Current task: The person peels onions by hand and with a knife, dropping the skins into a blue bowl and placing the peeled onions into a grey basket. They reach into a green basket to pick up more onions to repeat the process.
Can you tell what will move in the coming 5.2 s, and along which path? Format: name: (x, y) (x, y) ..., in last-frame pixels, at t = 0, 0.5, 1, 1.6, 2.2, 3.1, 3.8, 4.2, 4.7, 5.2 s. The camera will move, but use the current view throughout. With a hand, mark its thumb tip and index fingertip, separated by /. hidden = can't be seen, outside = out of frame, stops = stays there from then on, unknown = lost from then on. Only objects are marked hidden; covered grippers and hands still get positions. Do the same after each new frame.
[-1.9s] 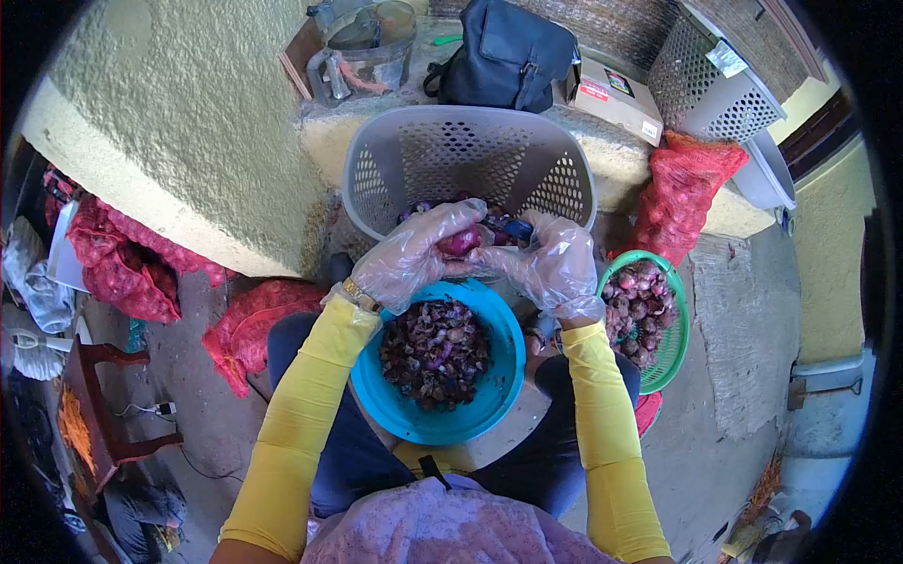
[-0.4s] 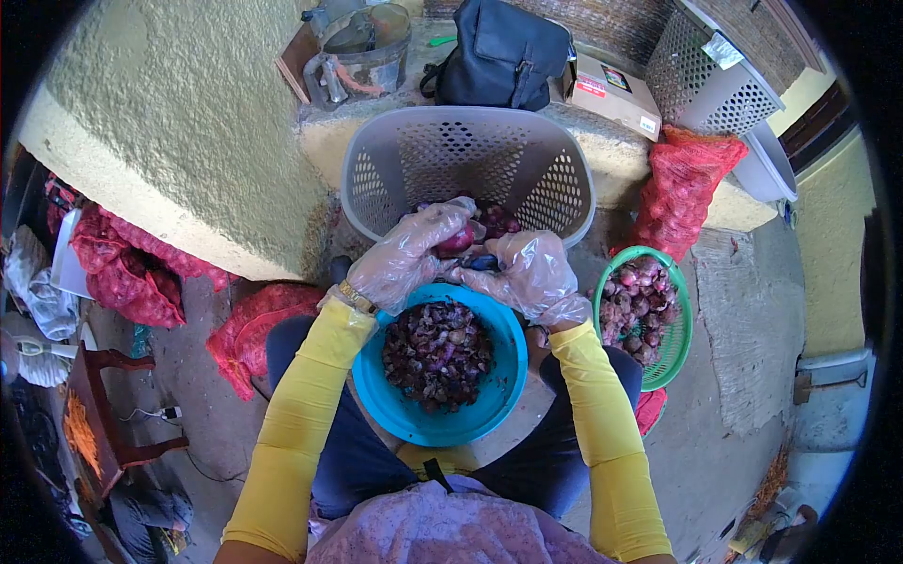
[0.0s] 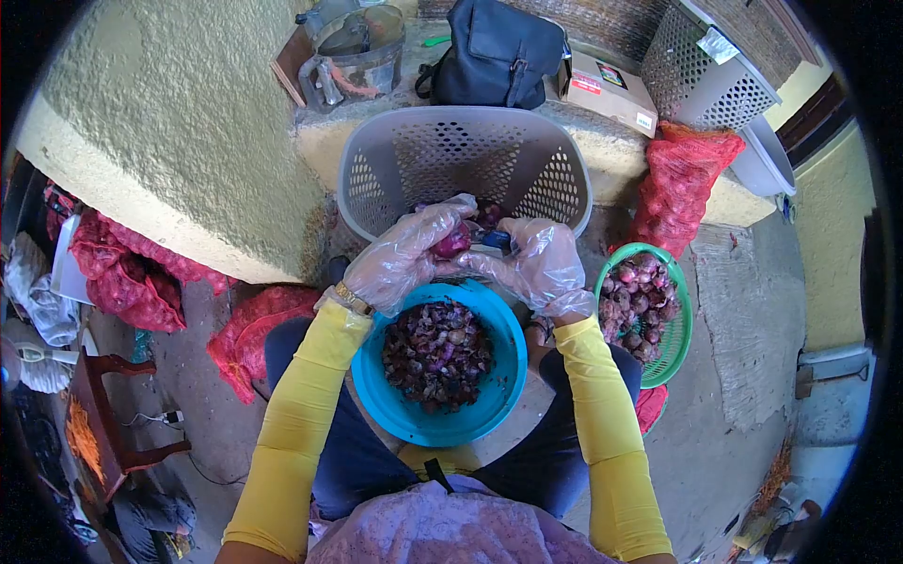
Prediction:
red onion: (451, 241) (450, 245) (449, 243) (448, 252) (446, 245) (445, 250) (434, 244) (434, 233) (441, 250) (442, 256)
small knife with blue handle: (490, 238) (487, 245) (477, 258) (485, 249) (479, 258) (478, 255) (464, 286) (473, 277) (483, 245) (479, 252)
left hand: (446, 216)/(471, 207) (446, 218)/(472, 212) (446, 216)/(469, 209) (452, 225)/(473, 218) (448, 219)/(467, 212) (453, 221)/(470, 217) (435, 209)/(451, 219) (429, 206)/(450, 204) (441, 203)/(466, 236) (445, 207)/(473, 239)
right hand: (466, 264)/(500, 233) (462, 267)/(495, 240) (459, 277)/(491, 253) (465, 275)/(495, 239) (461, 279)/(489, 252) (459, 271)/(488, 248) (450, 315)/(490, 285) (456, 303)/(484, 267) (461, 278)/(492, 237) (458, 280)/(482, 244)

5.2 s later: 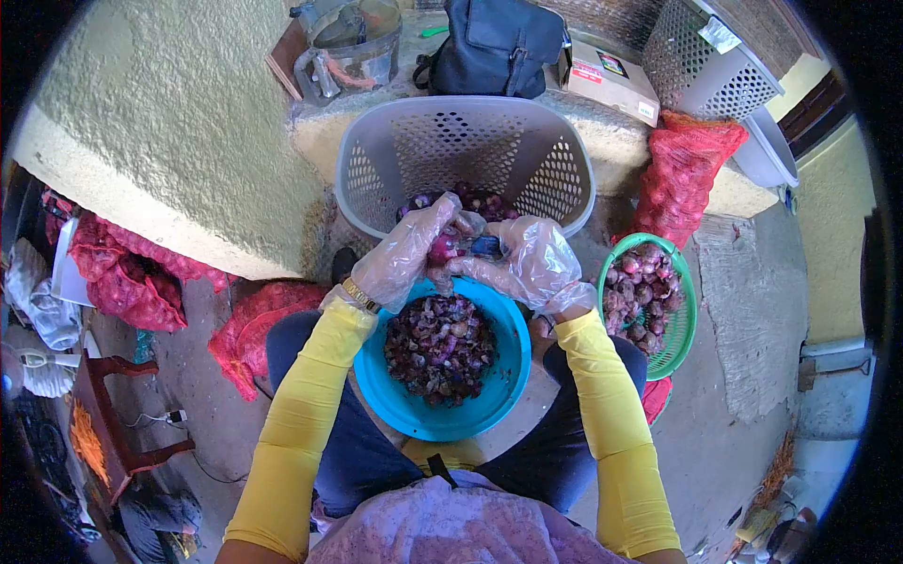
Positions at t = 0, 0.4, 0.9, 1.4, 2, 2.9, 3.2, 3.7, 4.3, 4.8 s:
red onion: (443, 248) (442, 245) (439, 238) (442, 241) (442, 239) (444, 219) (449, 222) stops
small knife with blue handle: (481, 244) (476, 251) (462, 283) (478, 242) (474, 250) (475, 251) (486, 225) (486, 226) (485, 228) (481, 238)
left hand: (445, 198)/(475, 231) (442, 195)/(469, 233) (430, 188)/(456, 232) (432, 190)/(462, 226) (430, 190)/(461, 226) (427, 193)/(459, 192) (428, 193)/(470, 201) (440, 201)/(476, 205) (440, 197)/(474, 201) (427, 195)/(471, 198)
right hand: (460, 273)/(484, 235) (456, 273)/(479, 248) (448, 303)/(487, 279) (461, 271)/(487, 231) (454, 272)/(483, 243) (458, 273)/(475, 243) (462, 250)/(487, 220) (463, 249)/(488, 222) stops

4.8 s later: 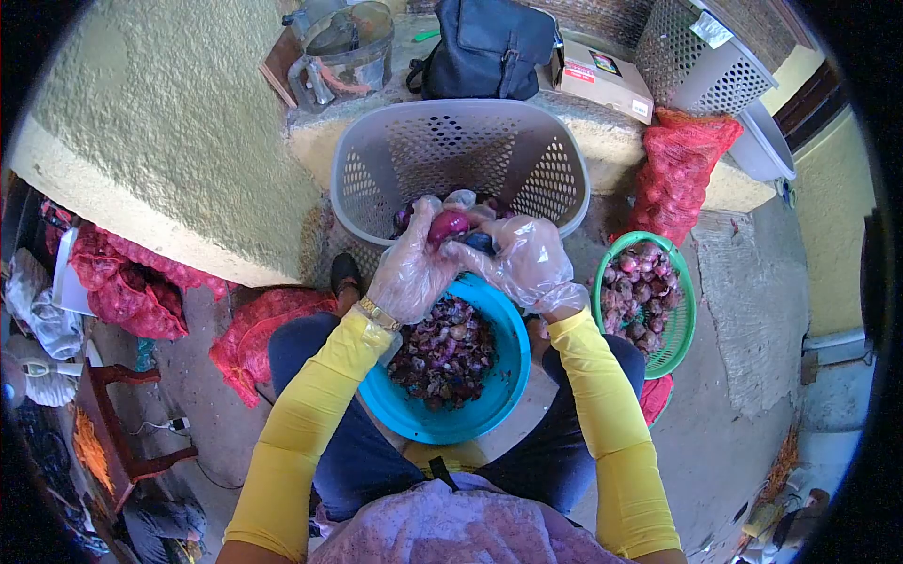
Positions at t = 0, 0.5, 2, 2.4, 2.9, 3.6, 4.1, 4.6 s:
small knife with blue handle: (474, 241) (478, 229) (463, 267) (468, 276) (480, 232) (484, 233) (480, 238) (484, 230)
left hand: (420, 200)/(464, 201) (413, 197)/(457, 201) (414, 198)/(446, 194) (418, 199)/(441, 187) (425, 202)/(454, 191) stops
right hand: (454, 253)/(474, 227) (454, 252)/(476, 217) (445, 284)/(471, 265) (455, 305)/(481, 270) (460, 262)/(491, 232) (460, 253)/(483, 225) (458, 260)/(478, 231) (459, 251)/(482, 226)

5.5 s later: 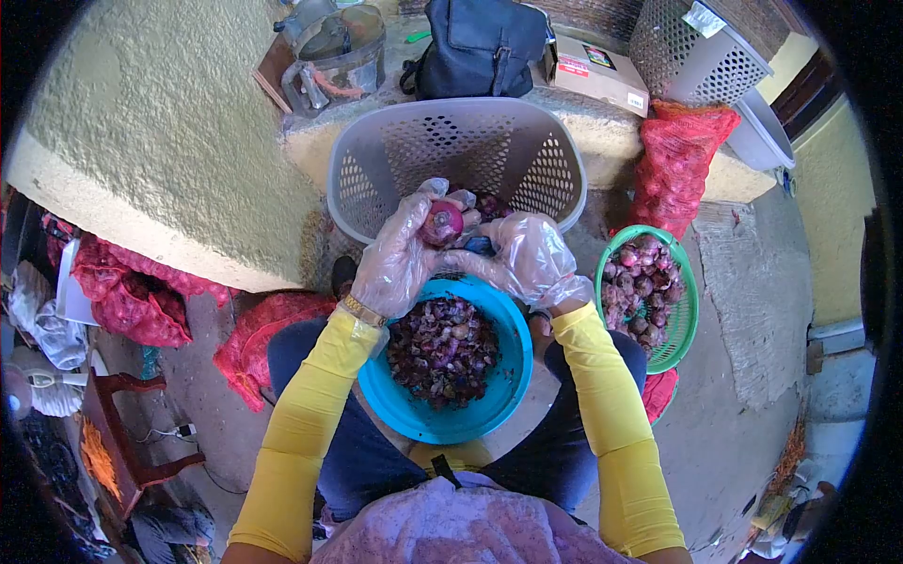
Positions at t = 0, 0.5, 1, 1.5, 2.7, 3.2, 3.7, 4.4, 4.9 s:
small knife with blue handle: (476, 244) (481, 226) (480, 228) (475, 236) stops
left hand: (418, 199)/(445, 187) (420, 199)/(448, 188) (421, 200)/(448, 189) (420, 201)/(446, 189) (418, 200)/(449, 191) (411, 197)/(443, 192) (423, 203)/(454, 205) (405, 194)/(443, 199) (421, 207)/(451, 206)
right hand: (454, 265)/(477, 236) (457, 251)/(491, 226) (457, 248)/(488, 225) (459, 249)/(474, 232) (451, 254)/(468, 230) (451, 259)/(481, 230) (450, 253)/(469, 226) (445, 272)/(470, 235) (450, 258)/(461, 221)

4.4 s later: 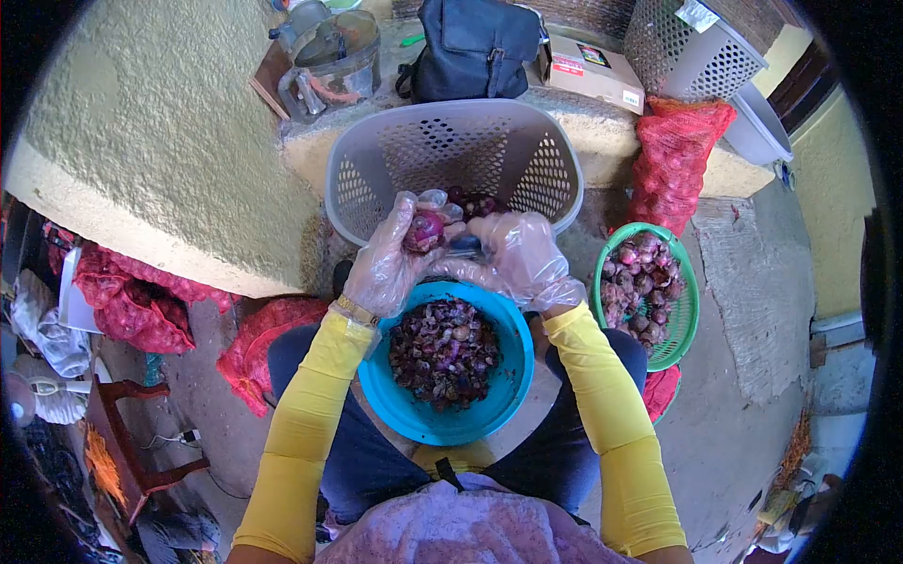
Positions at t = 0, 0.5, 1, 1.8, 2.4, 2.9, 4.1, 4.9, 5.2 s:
small knife with blue handle: (463, 244) (464, 240) (453, 273) (469, 230) stops
left hand: (401, 198)/(438, 201) (417, 210)/(446, 208) (416, 204)/(447, 209) (411, 206)/(444, 202) (400, 197)/(430, 192) stops
right hand: (442, 274)/(466, 236) (446, 259)/(457, 223) (438, 292)/(464, 269) (451, 256)/(475, 228) (452, 248)/(470, 228) (447, 253)/(468, 233) (445, 254)/(466, 233) (443, 251)/(468, 246) (445, 248)/(470, 250)

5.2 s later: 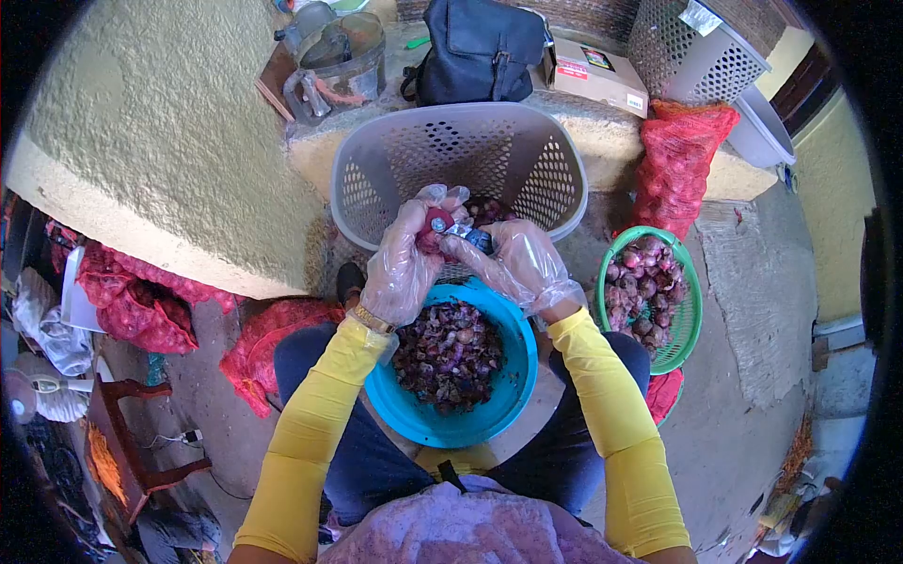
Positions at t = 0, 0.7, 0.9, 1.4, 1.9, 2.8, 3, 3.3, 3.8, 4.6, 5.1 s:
red onion: (435, 228) (438, 231) (439, 230) (437, 229) (437, 229) (440, 231) (441, 232) (442, 231) (425, 227) (414, 231) (412, 221)
small knife with blue handle: (473, 237) (474, 240) (474, 238) (479, 234) (476, 235) (475, 238) (474, 240) (470, 247) (459, 273) (469, 277) (462, 267)
left hand: (411, 204)/(440, 191) (415, 204)/(445, 197) (415, 202)/(445, 191) (413, 203)/(443, 194) (415, 202)/(444, 197) (418, 203)/(446, 192) (420, 204)/(448, 194) (417, 205)/(445, 197) (401, 204)/(429, 194) (388, 196)/(431, 200) (388, 200)/(427, 198)
right hand: (451, 251)/(475, 254) (448, 256)/(468, 238) (447, 255)/(468, 237) (451, 260)/(481, 235) (450, 259)/(478, 232) (450, 255)/(474, 234) (451, 254)/(467, 233) (448, 261)/(465, 243) (440, 294)/(476, 272) (454, 313)/(478, 257) (444, 288)/(467, 259)

